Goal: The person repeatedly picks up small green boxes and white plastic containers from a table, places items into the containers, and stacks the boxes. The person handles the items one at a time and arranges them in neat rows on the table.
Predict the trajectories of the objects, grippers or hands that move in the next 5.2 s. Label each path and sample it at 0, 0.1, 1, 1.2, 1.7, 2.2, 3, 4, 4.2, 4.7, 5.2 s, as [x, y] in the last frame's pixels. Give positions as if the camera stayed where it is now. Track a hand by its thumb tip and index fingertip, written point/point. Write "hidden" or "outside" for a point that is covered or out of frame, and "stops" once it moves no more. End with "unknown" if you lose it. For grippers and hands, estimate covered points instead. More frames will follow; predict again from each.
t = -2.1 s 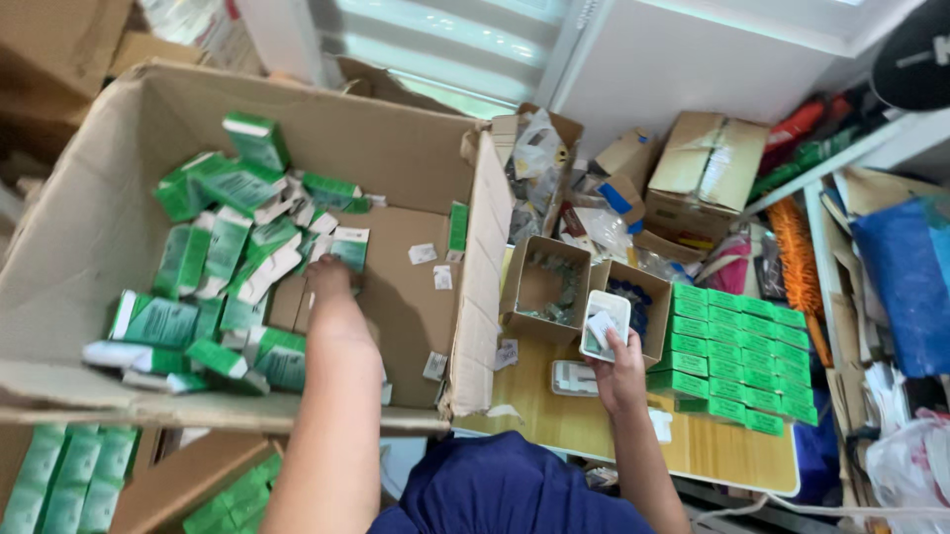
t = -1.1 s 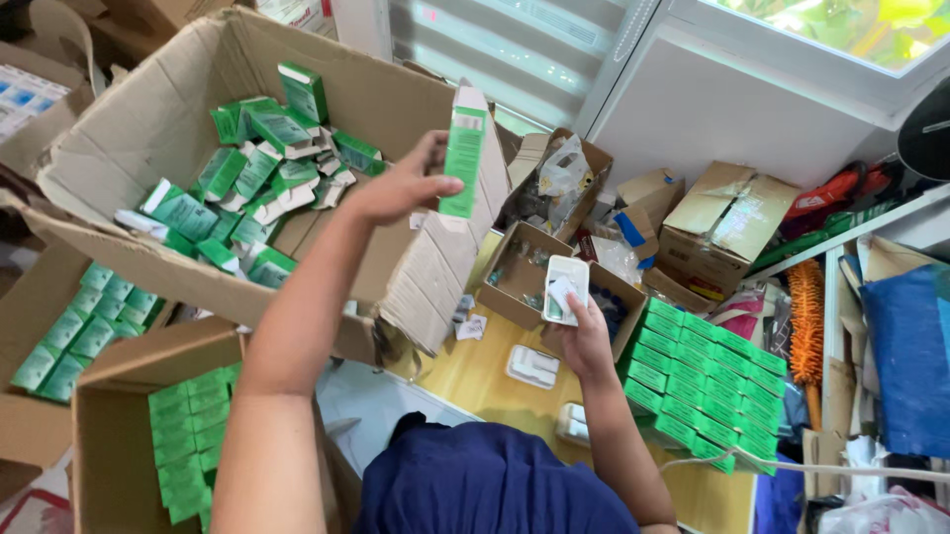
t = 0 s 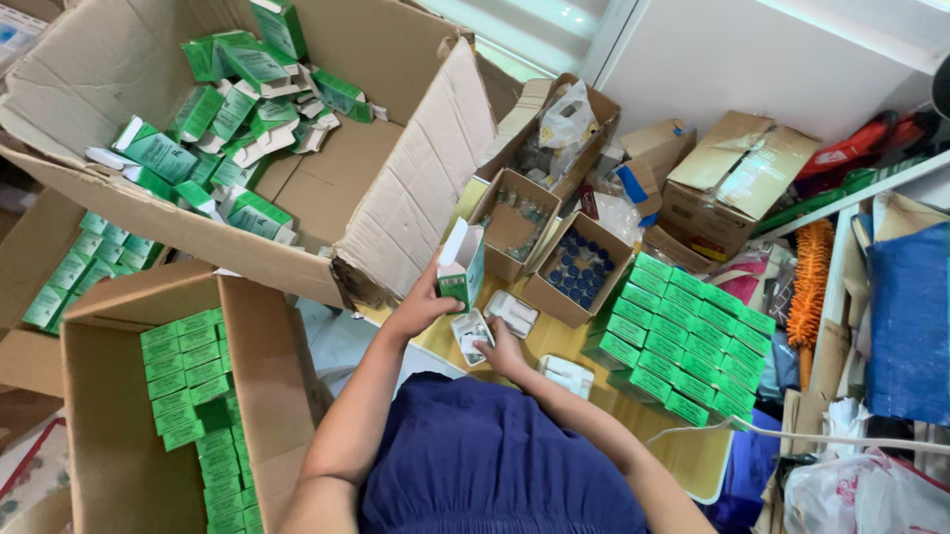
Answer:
green medicine box: [460, 267] [456, 269] [472, 310] [470, 323] [462, 322] [472, 323] [469, 317] [491, 247] [472, 246] [447, 273] [462, 257]
white plastic tray with vials and leaflet: [473, 337] [474, 330] hidden hidden hidden hidden hidden [456, 314] [456, 314] [466, 325] [499, 305]
left hand: [456, 305]/[457, 248] [449, 298]/[456, 253] [456, 309]/[472, 256] [452, 315]/[479, 266] [448, 306]/[481, 250] [461, 308]/[486, 255] [479, 302]/[479, 261] [477, 296]/[456, 230] [469, 281]/[449, 221] [444, 290]/[439, 233] [455, 296]/[476, 261]
right hand: [468, 339]/[483, 314] [471, 330]/[487, 305] [543, 270]/[533, 259] [518, 276]/[514, 270] [502, 303]/[499, 289] [519, 290]/[516, 277] [506, 279]/[504, 273] [492, 267]/[504, 262] [506, 268]/[488, 261] [470, 323]/[489, 309] [511, 310]/[500, 295]

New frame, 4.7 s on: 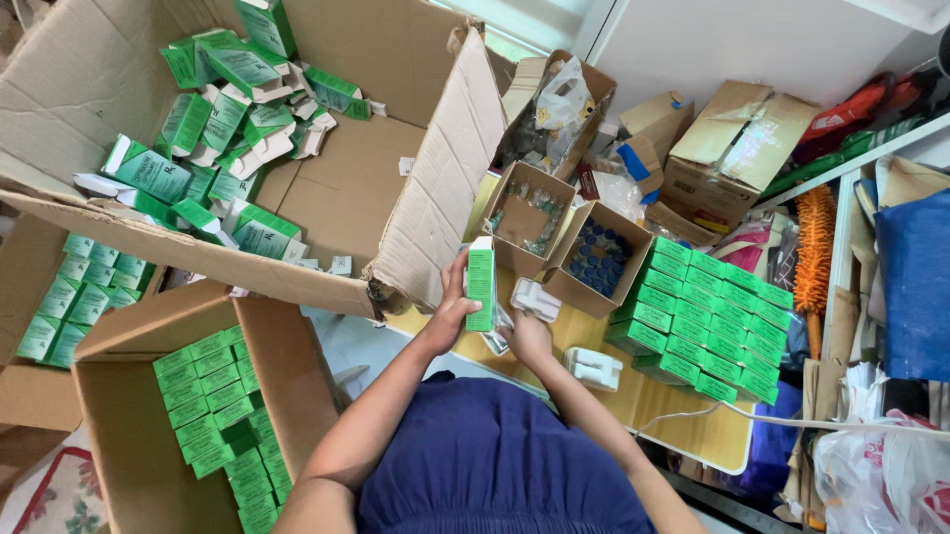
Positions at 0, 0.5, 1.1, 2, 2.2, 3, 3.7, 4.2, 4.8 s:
green medicine box: [481, 286] [498, 270] [526, 280] [587, 285] [623, 280] [694, 311] [757, 373] [784, 456] [767, 417]
white plastic tray with vials and leaflet: [497, 332] [541, 316] [567, 263] [621, 275] hidden hidden hidden hidden hidden
left hand: [482, 305]/[468, 245] [495, 311]/[516, 274] [509, 315]/[547, 305] [564, 322]/[610, 310] [594, 316]/[647, 309] [658, 340]/[718, 296] [730, 379]/[803, 352] [675, 397]/[691, 382] [641, 361]/[648, 362]
right hand: [497, 328]/[514, 311] [548, 316]/[533, 300] [549, 275]/[578, 257] [604, 288]/[614, 268] [651, 294]/[658, 274] [714, 316]/[734, 305] [765, 374]/[789, 353] [793, 472]/[804, 442] [773, 428]/[811, 414]

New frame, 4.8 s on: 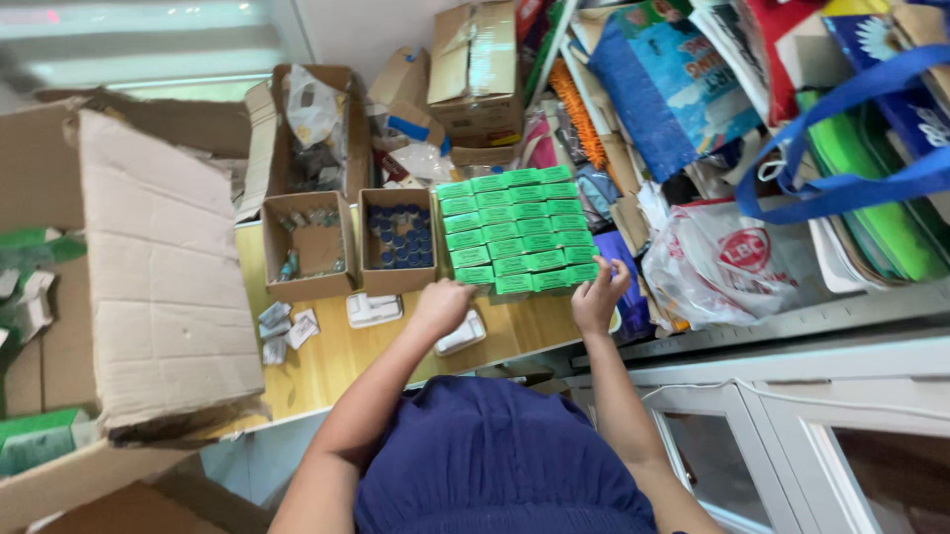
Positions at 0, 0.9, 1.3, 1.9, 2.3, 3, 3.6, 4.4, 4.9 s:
green medicine box: [580, 274] [559, 280] stops
stack of white plastic trays: [374, 309] [344, 334] [320, 308] [333, 289] [340, 342] [345, 351] stops
white plastic tray: hidden hidden [302, 317] [241, 306] [249, 325] [238, 359] [255, 320] [290, 314] [280, 316]
small glass ampoule with teal label: hidden hidden hidden hidden hidden hidden [268, 256] [308, 318] [295, 319]
left hand: [465, 298]/[473, 295] [330, 360]/[323, 358] [300, 319]/[304, 318] [213, 313]/[234, 311] [245, 316]/[226, 317] [215, 372]/[236, 344] [231, 329]/[252, 306] [302, 321]/[294, 292] [266, 317]/[276, 299]
right hand: [587, 280]/[598, 253] [351, 346]/[348, 322] [311, 318]/[309, 279] [332, 297]/[338, 270] [342, 356]/[329, 322] [242, 278]/[247, 275] [281, 250]/[267, 245] [337, 242]/[318, 224] [372, 249]/[367, 233]

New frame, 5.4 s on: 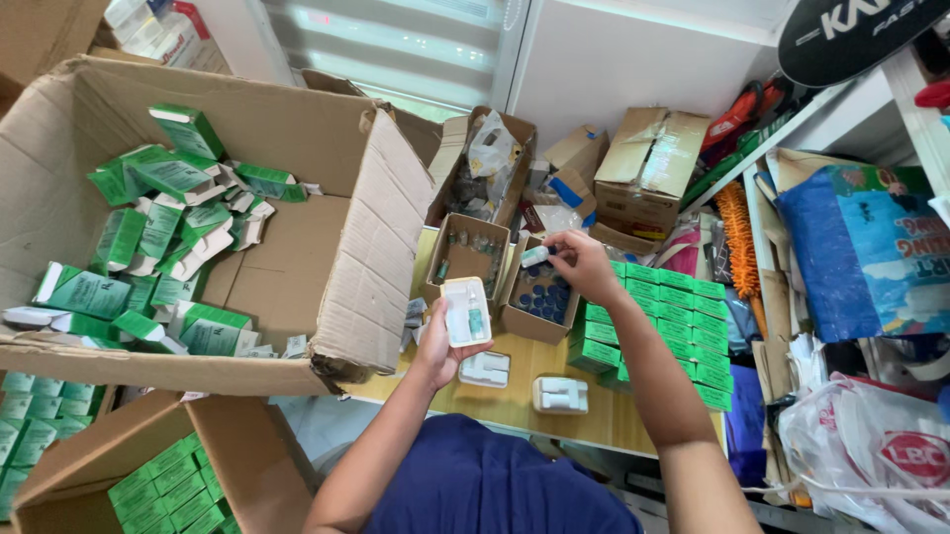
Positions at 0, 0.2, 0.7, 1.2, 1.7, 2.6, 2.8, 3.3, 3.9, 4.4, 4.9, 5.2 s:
white plastic tray: [466, 311] [493, 309] [505, 314] [414, 297] [402, 313] [416, 305] [447, 305] [449, 307] [459, 306] [482, 301] [505, 300] [507, 299]
small glass ampoule with teal label: [475, 316] [502, 316] [513, 325] [426, 301] [416, 319] [429, 308] [437, 309] [459, 312] [469, 312] [492, 308] [514, 309] [516, 307]
glass vial with blue cap: [537, 255] [522, 292] [496, 322] [408, 306] [399, 324] [413, 311] [442, 314] [445, 321] [454, 318] [477, 314] [498, 312] [501, 311]
folded white paper leaflet: hidden hidden hidden hidden hidden [457, 304] [466, 307] [510, 290] [528, 286] [545, 290] [577, 294] [569, 305]
left hand: [442, 298]/[469, 294] [471, 294]/[491, 289] [491, 308]/[506, 295] [426, 315]/[406, 279] [409, 323]/[398, 294] [431, 310]/[409, 294] [452, 308]/[443, 294] [440, 300]/[445, 292] [450, 297]/[455, 289] [474, 293]/[480, 287] [496, 290]/[505, 281] [499, 287]/[508, 280]
right hand: [552, 260]/[548, 245] [540, 287]/[531, 268] [537, 305]/[529, 307] [472, 368]/[460, 352] [429, 336]/[424, 319] [467, 311]/[469, 296] [477, 310]/[483, 298] [508, 300]/[518, 299] [524, 299]/[538, 301] [551, 297]/[556, 300] [580, 297]/[584, 300] [577, 303]/[585, 310]

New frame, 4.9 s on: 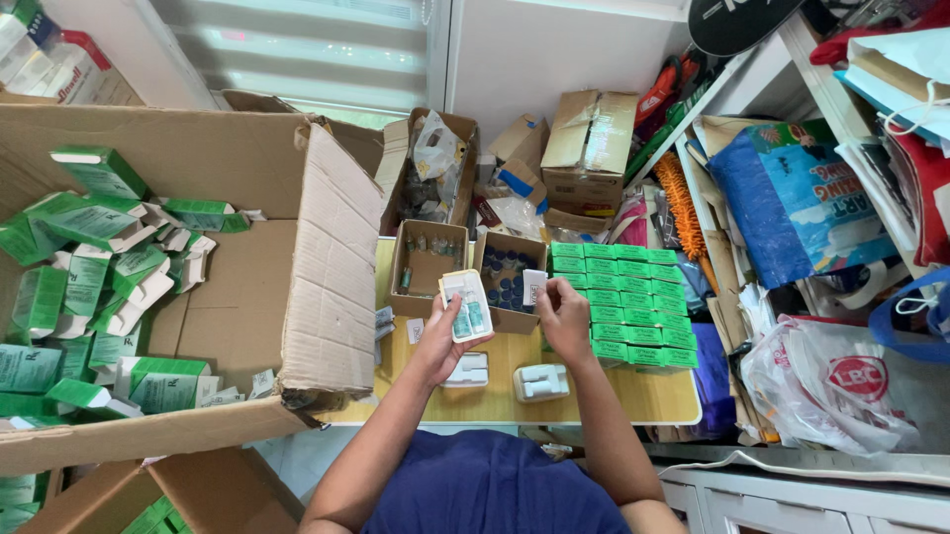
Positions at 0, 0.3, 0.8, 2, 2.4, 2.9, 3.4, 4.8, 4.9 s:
white plastic tray: [465, 306] [467, 304] [482, 300] [431, 270] [446, 262] [464, 249] [435, 250] [532, 286] [527, 292]
folded white paper leaflet: [534, 288] [528, 300] [521, 299] [433, 277] [447, 268] [464, 253] [441, 260] [523, 292] [518, 299]
green medicine box: [166, 384] [166, 384] [166, 384] hidden hidden [158, 326] [293, 244] [488, 288] [472, 296]
left hand: [455, 297]/[462, 287] [457, 293]/[464, 284] [459, 287]/[478, 282] [246, 279]/[236, 264] [224, 246]/[209, 227] [210, 231]/[192, 192] [296, 253]/[215, 162] [519, 325]/[453, 273] [512, 325]/[451, 270]
right hand: [538, 290]/[541, 293] [535, 297]/[544, 303] [526, 302]/[528, 296] [438, 267]/[424, 265] [453, 261]/[442, 257] [474, 249]/[462, 247] [450, 244]/[423, 239] [552, 281]/[525, 269] [546, 285]/[515, 278]

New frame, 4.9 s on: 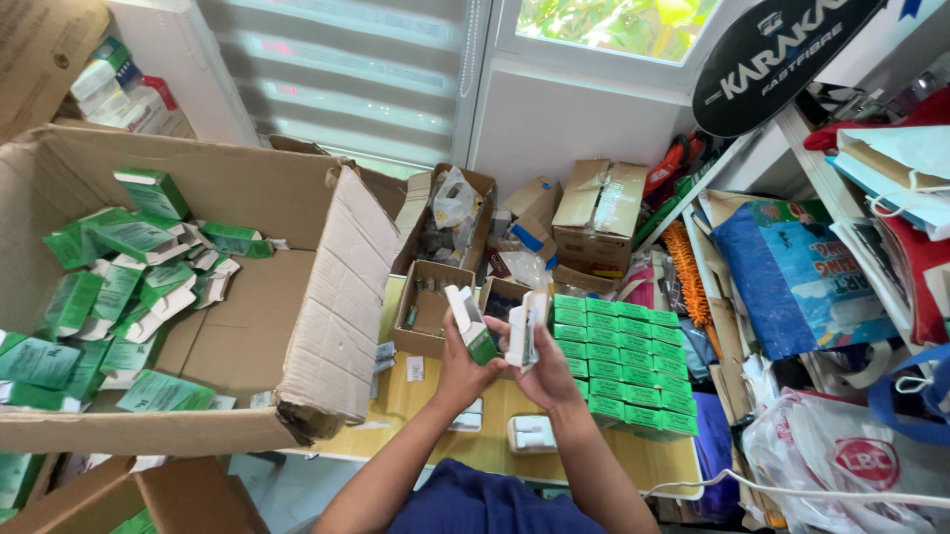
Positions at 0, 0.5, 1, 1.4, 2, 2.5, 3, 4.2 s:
white plastic tray: [525, 329] [535, 304] [538, 334] [534, 334] [544, 335] [515, 322] [494, 368] [532, 330]
folded white paper leaflet: [517, 335] [521, 313] hidden hidden hidden hidden hidden [515, 337]
green medicine box: [471, 326] [478, 338] [471, 351] [471, 371] [475, 375] [472, 336] [468, 343] [479, 349]
left hand: [507, 360]/[455, 302] [461, 323]/[452, 290] [467, 330]/[458, 303] [467, 343]/[466, 311] [467, 336]/[468, 317] [441, 355]/[436, 293] [468, 362]/[429, 307] [481, 377]/[501, 363]
right hand: [544, 323]/[515, 315] [551, 301]/[528, 279] [548, 325]/[535, 294] [546, 335]/[529, 319] [558, 341]/[536, 323] [524, 313]/[495, 311] [501, 349]/[483, 338] [518, 337]/[530, 321]

